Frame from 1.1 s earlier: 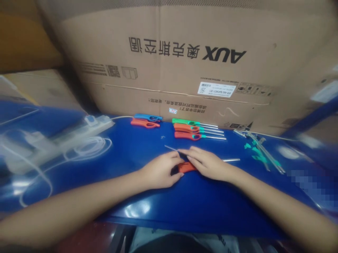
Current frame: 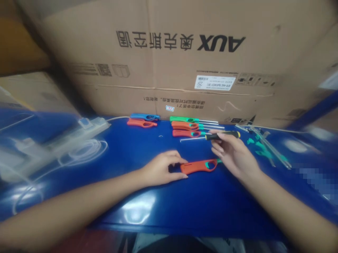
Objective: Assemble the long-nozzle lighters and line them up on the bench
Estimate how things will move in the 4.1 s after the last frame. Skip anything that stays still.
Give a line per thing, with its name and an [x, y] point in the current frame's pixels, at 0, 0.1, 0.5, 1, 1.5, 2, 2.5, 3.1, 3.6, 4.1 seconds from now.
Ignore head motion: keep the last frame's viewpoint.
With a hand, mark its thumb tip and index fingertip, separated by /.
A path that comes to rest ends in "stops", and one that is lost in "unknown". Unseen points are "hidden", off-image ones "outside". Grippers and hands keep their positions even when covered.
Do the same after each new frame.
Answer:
orange long-nozzle lighter: [202, 166] [203, 168] [204, 169] [204, 169] [204, 169] [203, 169] [194, 169] [195, 171] [198, 169] [210, 167]
black and yellow screwdriver: [212, 136] [215, 135] [213, 142] [208, 148] [210, 146] [212, 148] [217, 162] [214, 157] [208, 152] [225, 148]
left hand: [187, 179]/[190, 164] [187, 179]/[191, 164] [184, 166]/[183, 154] [184, 168]/[185, 168] [184, 165]/[182, 165] [184, 171]/[185, 172] [190, 179]/[190, 179] [187, 179]/[195, 169] [188, 178]/[194, 170] [198, 177]/[207, 165]
right hand: [217, 134]/[212, 133] [220, 131]/[214, 131] [215, 134]/[209, 138] [209, 138]/[203, 146] [211, 136]/[206, 143] [207, 142]/[206, 147] [202, 176]/[211, 151] [200, 164]/[212, 144] [199, 162]/[201, 140] [205, 148]/[200, 135]

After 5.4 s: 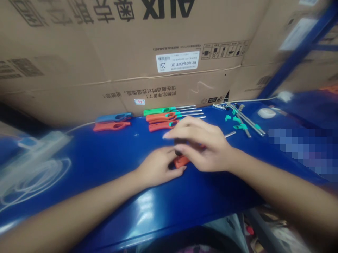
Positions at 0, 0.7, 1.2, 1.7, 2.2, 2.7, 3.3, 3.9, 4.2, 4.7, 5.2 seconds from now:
orange long-nozzle lighter: [183, 161] [187, 159] [187, 159] [187, 158] [187, 159] [186, 160] [187, 158] [191, 163] [184, 163] [197, 161] [169, 127]
black and yellow screwdriver: [179, 149] [178, 146] [186, 143] [177, 143] [177, 145] [186, 144] [173, 145] [181, 145] [174, 151] [185, 134] [230, 99]
left hand: [183, 167]/[181, 165] [184, 167]/[182, 162] [184, 167]/[181, 163] [184, 167]/[182, 163] [184, 167]/[182, 163] [183, 167]/[180, 164] [184, 167]/[184, 161] [183, 167]/[181, 165] [183, 167]/[185, 160] [182, 166]/[183, 158] [156, 133]/[156, 128]
right hand: [179, 146]/[166, 139] [180, 142]/[165, 135] [177, 149]/[172, 134] [182, 144]/[165, 138] [178, 144]/[169, 136] [177, 149]/[175, 139] [182, 142]/[164, 138] [174, 152]/[172, 142] [178, 155]/[163, 148] [185, 130]/[179, 123] [221, 100]/[219, 98]

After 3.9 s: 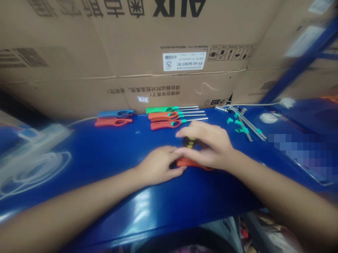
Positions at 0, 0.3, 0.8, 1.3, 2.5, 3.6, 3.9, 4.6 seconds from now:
orange long-nozzle lighter: [191, 163] [184, 163] [198, 161] [172, 126] [168, 123] stops
black and yellow screwdriver: [188, 144] [182, 150] [194, 132] [235, 101] hidden [235, 127] stops
blue lighter shell half: [116, 115] [116, 115] [116, 115] [116, 115] [126, 113] [181, 162] [175, 149] [184, 154]
blue lighter shell half: [116, 112] [116, 112] [116, 112] [116, 112] [124, 111] [190, 164] [181, 148] [192, 148]
left hand: [183, 167]/[181, 165] [184, 167]/[185, 160] [182, 166]/[184, 158] [158, 132]/[158, 126] [128, 116]/[126, 114] [178, 165]/[180, 158] [165, 152]/[165, 135] [168, 158]/[176, 144]
right hand: [178, 151]/[176, 141] [181, 154]/[167, 146] [189, 129]/[184, 122] [225, 102]/[223, 100] [213, 128]/[211, 125] [186, 160]/[186, 160] [190, 159]/[195, 154] [197, 141]/[205, 147]

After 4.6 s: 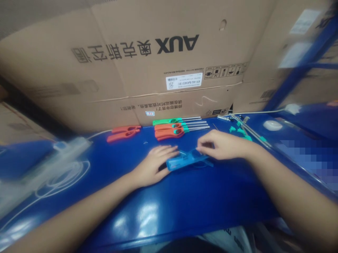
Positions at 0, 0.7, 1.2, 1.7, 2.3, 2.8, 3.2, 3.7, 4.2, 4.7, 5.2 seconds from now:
blue lighter shell half: [187, 162] [192, 173] [188, 168] [186, 167] [181, 166] [179, 168] stops
blue lighter shell half: [187, 155] [184, 158] [181, 155] [172, 156] stops
metal nozzle tube with wire and green collar: hidden hidden hidden hidden [251, 130] [222, 121] [199, 146] [201, 155] [197, 161] stops
left hand: [173, 167]/[180, 153] [171, 160]/[172, 159] [172, 166]/[175, 161] [169, 166]/[168, 163] [164, 165]/[162, 163] [161, 168]/[160, 167] [167, 165]/[163, 146] [172, 176]/[174, 160] [170, 186]/[177, 178] [167, 164]/[169, 160] [169, 167]/[173, 164]
right hand: [199, 150]/[207, 155] [202, 169]/[206, 169] [194, 152]/[202, 154] [245, 134]/[245, 127] [245, 125]/[249, 123] [220, 122]/[220, 125] [190, 148]/[193, 149] [188, 157]/[191, 158] [186, 166]/[200, 167] [192, 167]/[192, 166] [195, 164]/[191, 165]

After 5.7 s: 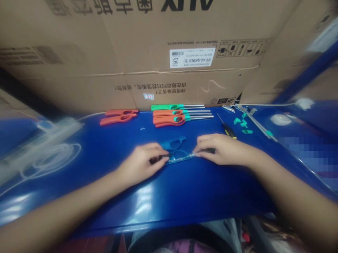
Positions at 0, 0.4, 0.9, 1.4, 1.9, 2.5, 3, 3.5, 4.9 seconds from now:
left hand: [167, 159]/[172, 155] [168, 158]/[173, 155] [168, 158]/[173, 155] [169, 158]/[174, 155] [168, 160]/[175, 157] [157, 164]/[170, 152] [171, 166]/[176, 151] [172, 166]/[179, 162] [171, 165]/[181, 161]
right hand: [199, 155]/[194, 157] [199, 153]/[202, 160] [191, 155]/[193, 158] [189, 158]/[189, 156] [184, 162]/[182, 162] [183, 156]/[185, 155] [186, 155]/[184, 159] [190, 157]/[187, 159] [192, 159]/[189, 162]

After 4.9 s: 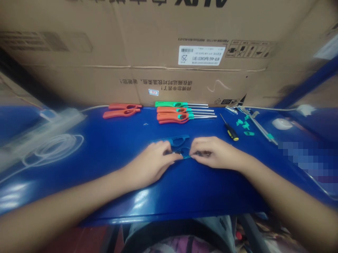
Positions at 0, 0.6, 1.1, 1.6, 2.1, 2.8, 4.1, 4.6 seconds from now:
blue lighter shell half: [183, 154] [183, 153] [182, 155] [185, 155] [185, 155] [184, 154] [178, 161] [177, 161]
metal nozzle tube with wire and green collar: [203, 153] [203, 153] [203, 155] [213, 151] [214, 151] [209, 152] stops
green plastic trigger: hidden hidden hidden hidden [235, 117] [193, 137] [182, 156] [181, 157]
left hand: [174, 161]/[183, 158] [174, 161]/[185, 158] [172, 162]/[185, 159] [169, 160]/[184, 159] [171, 163]/[183, 161] [171, 159]/[181, 158] [173, 164]/[178, 156] [172, 166]/[176, 157]
right hand: [195, 156]/[191, 159] [194, 157]/[190, 160] [196, 165]/[189, 160] [239, 127]/[234, 118] [229, 118]/[230, 119] [197, 138]/[199, 140] [188, 158]/[190, 161] [190, 158]/[192, 164]

